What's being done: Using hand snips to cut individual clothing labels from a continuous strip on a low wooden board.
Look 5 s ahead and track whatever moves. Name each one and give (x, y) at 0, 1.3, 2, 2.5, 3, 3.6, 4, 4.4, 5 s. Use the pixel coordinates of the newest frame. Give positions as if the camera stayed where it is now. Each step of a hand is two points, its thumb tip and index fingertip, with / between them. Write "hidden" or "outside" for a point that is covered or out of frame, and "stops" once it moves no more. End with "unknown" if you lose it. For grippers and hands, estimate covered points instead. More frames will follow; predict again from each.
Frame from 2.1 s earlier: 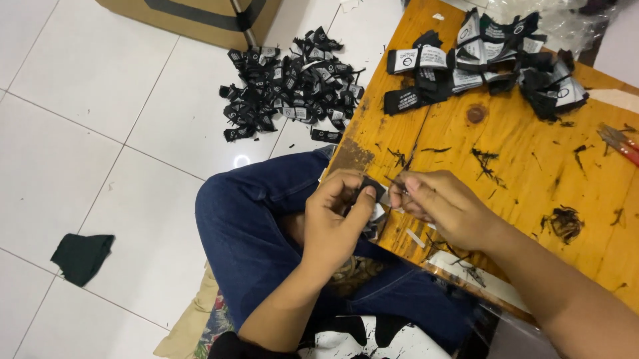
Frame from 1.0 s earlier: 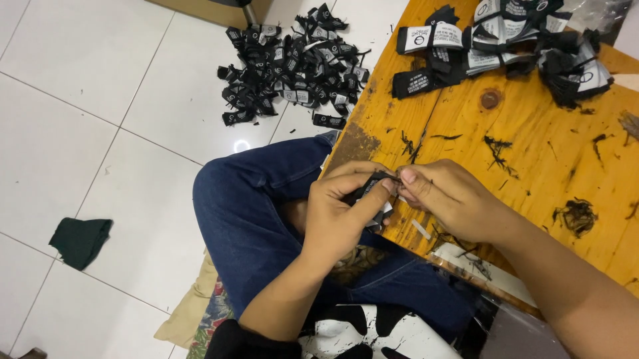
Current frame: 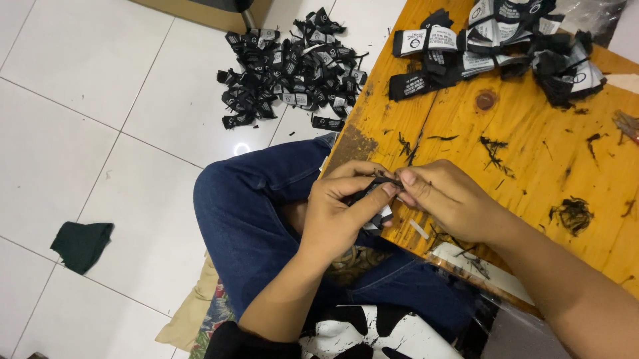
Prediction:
black thread snips: (398, 179) (396, 182) (431, 174) (441, 158) (446, 163) (447, 158) (457, 145) (465, 138) (439, 154)
black and white label bundle: (375, 201) (376, 207) (384, 204) (388, 195) (390, 197) (386, 198) (384, 198) stops
left hand: (394, 191)/(395, 192) (396, 195)/(397, 194) (370, 175)/(397, 175) (384, 190)/(371, 146) (370, 175)/(373, 172) (390, 192)/(390, 184) (392, 189)/(390, 185) (396, 197)/(389, 193) (395, 192)/(390, 188)
right hand: (405, 164)/(418, 211) (402, 167)/(426, 217) (397, 189)/(393, 181) (395, 185)/(402, 163) (398, 177)/(403, 169) (402, 173)/(402, 165) (418, 156)/(417, 152) (434, 143)/(425, 145) (412, 161)/(401, 162)

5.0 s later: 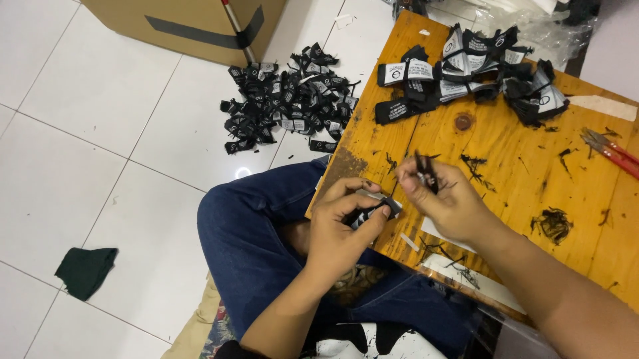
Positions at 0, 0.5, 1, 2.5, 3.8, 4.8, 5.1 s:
black thread snips: (427, 174) (391, 192) (389, 193) (389, 191) (421, 193) (429, 177) (421, 180)
black and white label bundle: (373, 211) (358, 202) (360, 201) (363, 201) (374, 200) (388, 215) (387, 216)
left hand: (387, 207)/(383, 204) (370, 195)/(362, 193) (374, 193)/(367, 192) (376, 194)/(372, 194) (364, 189)/(373, 180) (390, 202)/(384, 189) (390, 202)/(384, 196)
right hand: (403, 180)/(393, 180) (404, 181)/(400, 219) (397, 180)/(402, 220) (397, 178)/(410, 217) (388, 207)/(384, 198) (389, 194)/(395, 186) (390, 204)/(390, 194)

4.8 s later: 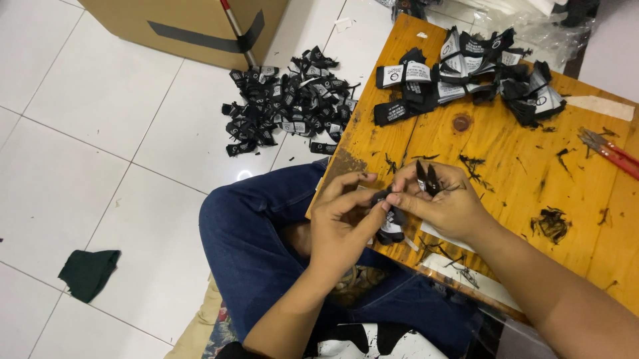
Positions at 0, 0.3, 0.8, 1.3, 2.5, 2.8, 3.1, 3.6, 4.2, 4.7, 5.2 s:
black thread snips: (427, 179) (419, 182) (425, 175) (438, 154) (432, 174) (461, 133) (395, 185) (393, 188) stops
black and white label bundle: (387, 217) (386, 219) (390, 224) (385, 217) (368, 206) (363, 203) (362, 200) (365, 201) stops
left hand: (389, 204)/(382, 192) (389, 205)/(383, 199) (392, 207)/(385, 199) (383, 205)/(380, 203) (376, 199)/(374, 199) (370, 197)/(372, 198) (370, 195)/(367, 191) (373, 193)/(372, 190) stops
right hand: (388, 196)/(394, 189) (390, 206)/(389, 197) (394, 193)/(391, 186) (416, 159)/(411, 156) (398, 187)/(397, 183) (444, 132)/(428, 143) (408, 172)/(395, 206) (401, 173)/(409, 213) (398, 174)/(410, 213) (399, 173)/(411, 212) (399, 173)/(415, 212)

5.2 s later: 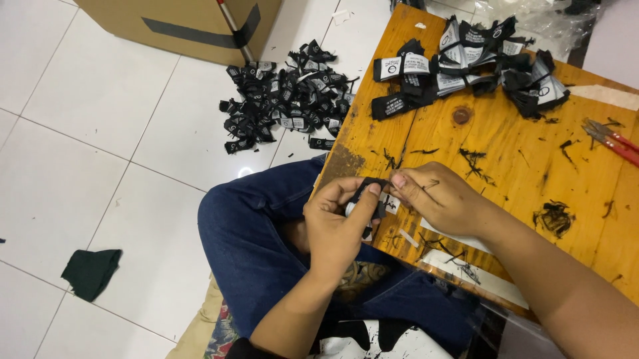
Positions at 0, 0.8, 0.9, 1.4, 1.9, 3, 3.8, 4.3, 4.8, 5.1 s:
black thread snips: (391, 185) (391, 184) (391, 185) (391, 185) (391, 187) (392, 184) (421, 157) (425, 184) (435, 178) (441, 163)
black and white label bundle: (366, 199) (369, 200) (369, 201) (369, 201) (375, 205) (378, 204) (360, 205) (378, 203) stops
left hand: (376, 188)/(374, 185) (379, 191)/(380, 186) (381, 191)/(381, 186) (380, 189)/(380, 184) (382, 193)/(381, 191) (381, 190)/(383, 188) (360, 183)/(371, 182) (386, 204)/(391, 202) (396, 206)/(379, 204) (390, 204)/(376, 177)
right hand: (398, 169)/(415, 208) (395, 171)/(410, 210) (396, 170)/(413, 210) (397, 169)/(413, 210) (397, 173)/(411, 212) (396, 168)/(419, 208) (431, 142)/(406, 175) (393, 211)/(388, 199) (398, 197)/(396, 191) (400, 181)/(401, 170)

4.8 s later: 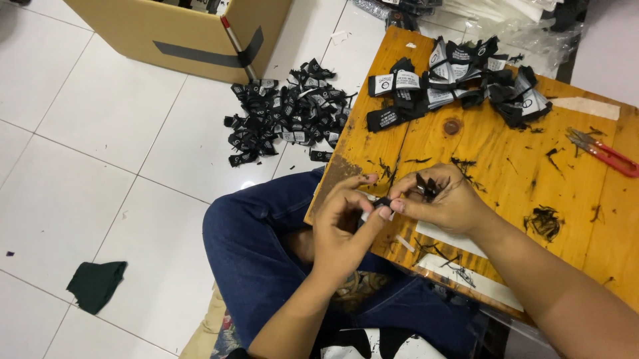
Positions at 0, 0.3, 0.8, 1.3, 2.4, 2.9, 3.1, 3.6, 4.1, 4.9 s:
black thread snips: (426, 187) (432, 173) (418, 184) (417, 172) (415, 187) (404, 196) (408, 182) (531, 176) outside outside
black and white label bundle: (373, 212) (375, 211) (368, 218) (377, 211) (362, 197) (368, 201) (379, 202) (483, 178) (562, 204) (491, 317)
left hand: (390, 214)/(374, 212) (386, 213)/(372, 187) (389, 207)/(365, 176) (387, 208)/(378, 185) (338, 180)/(344, 181) (379, 223)/(355, 162) (378, 195)/(363, 160) (296, 168)/(307, 142) (358, 272)/(372, 242) (424, 320)/(441, 312)
right hand: (392, 206)/(390, 200) (394, 191)/(395, 180) (388, 208)/(383, 198) (392, 184)/(393, 183) (379, 222)/(377, 188) (380, 200)/(377, 194) (383, 205)/(384, 195) (502, 192)/(492, 172) (584, 226)/(594, 219) (526, 341)/(537, 323)

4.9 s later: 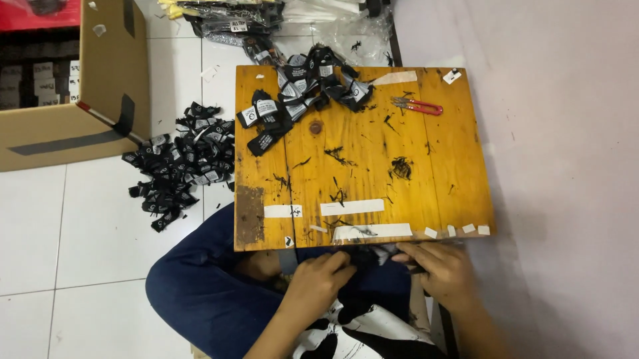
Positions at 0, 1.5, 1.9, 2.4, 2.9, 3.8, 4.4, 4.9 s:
black thread snips: (414, 265) hidden hidden (393, 154) (358, 124) (410, 192) (466, 190) (461, 195)
black and white label bundle: hidden hidden hidden hidden (340, 105) (386, 194) (436, 188) (433, 193)
black and white label bundle: hidden hidden hidden hidden hidden (351, 172) (356, 169) (346, 139)
black and white label bundle: hidden hidden hidden hidden hidden (300, 153) (309, 133) (316, 119)
left hand: (342, 277)/(351, 266) (200, 293)/(156, 293) (200, 290)/(156, 290) unknown
right hand: (404, 257)/(402, 244) (316, 320)/(279, 299) (299, 291)/(303, 252) (370, 149)/(366, 145) (347, 128)/(351, 129) (395, 197)/(393, 183) (451, 193)/(450, 186) (450, 200)/(448, 191)

